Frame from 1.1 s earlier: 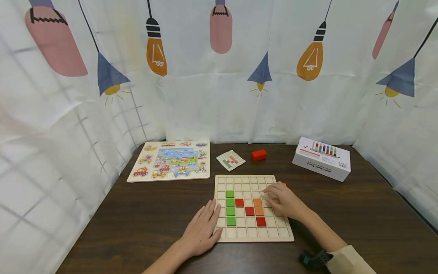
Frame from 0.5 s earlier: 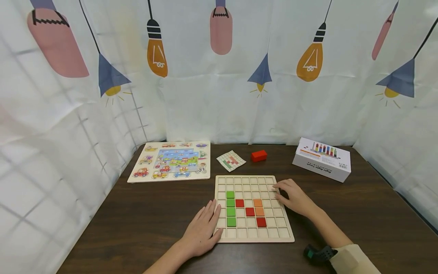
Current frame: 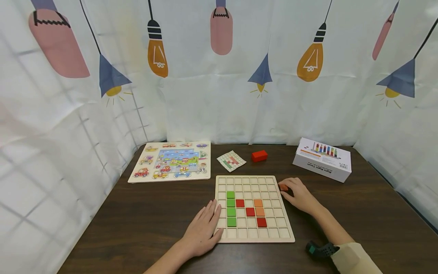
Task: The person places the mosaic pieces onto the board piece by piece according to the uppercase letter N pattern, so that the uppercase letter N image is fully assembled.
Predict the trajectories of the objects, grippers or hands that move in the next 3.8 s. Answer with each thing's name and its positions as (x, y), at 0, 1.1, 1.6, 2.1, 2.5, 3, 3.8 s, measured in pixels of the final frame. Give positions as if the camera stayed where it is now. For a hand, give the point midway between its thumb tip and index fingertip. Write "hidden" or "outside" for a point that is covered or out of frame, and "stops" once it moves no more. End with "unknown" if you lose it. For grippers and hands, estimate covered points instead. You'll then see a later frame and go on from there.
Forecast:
orange square mosaic tile: (283, 188) (284, 188) (284, 187) (281, 187) (272, 189) (261, 191) (257, 194)
right hand: (275, 191) (276, 190) (276, 189) (272, 190) (262, 192) (252, 195) (248, 198)

